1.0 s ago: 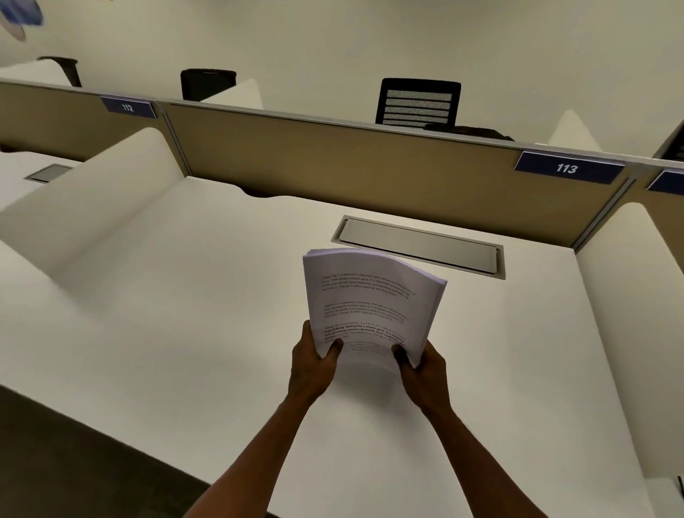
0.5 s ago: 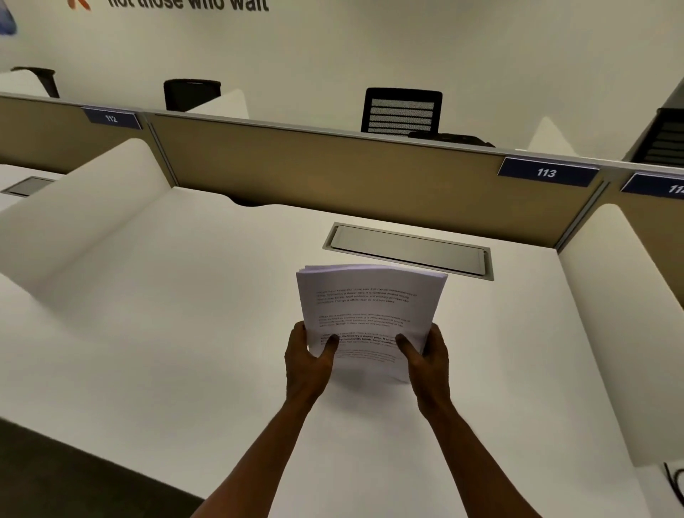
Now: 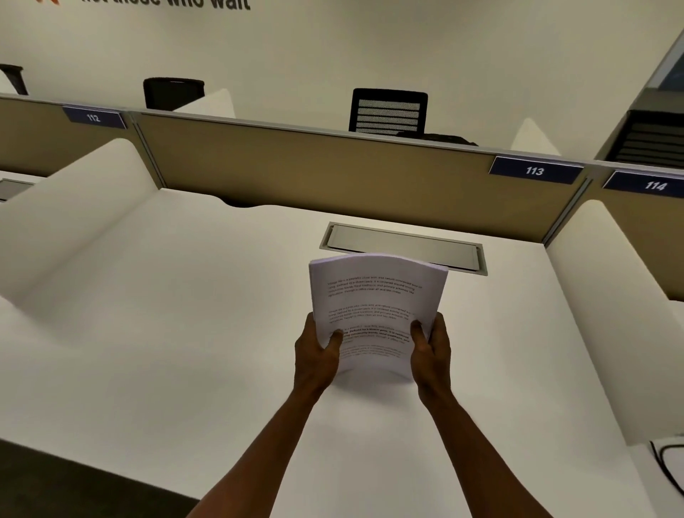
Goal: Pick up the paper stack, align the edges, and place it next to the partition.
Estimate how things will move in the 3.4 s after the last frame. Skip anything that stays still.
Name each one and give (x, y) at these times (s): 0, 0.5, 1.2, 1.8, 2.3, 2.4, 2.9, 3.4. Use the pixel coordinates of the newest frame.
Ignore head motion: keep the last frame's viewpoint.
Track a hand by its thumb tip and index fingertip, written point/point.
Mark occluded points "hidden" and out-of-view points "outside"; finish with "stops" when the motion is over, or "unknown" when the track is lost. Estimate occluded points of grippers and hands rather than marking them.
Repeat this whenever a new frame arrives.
stack of printed white paper: (375, 316) (348, 314) (304, 285) (176, 257) (146, 219) (146, 217) (154, 215) (155, 215)
left hand: (339, 330)/(330, 309) (304, 333)/(306, 313) (259, 296)/(251, 272) (125, 251)/(131, 234) (109, 211)/(116, 203) (114, 209)/(120, 201) (142, 202)/(133, 200) (143, 205)/(131, 198)
right hand: (416, 322)/(415, 312) (385, 331)/(387, 315) (345, 287)/(344, 278) (211, 257)/(209, 250) (171, 219)/(174, 221) (172, 216)/(174, 215) (184, 216)/(177, 216) (181, 215)/(179, 216)

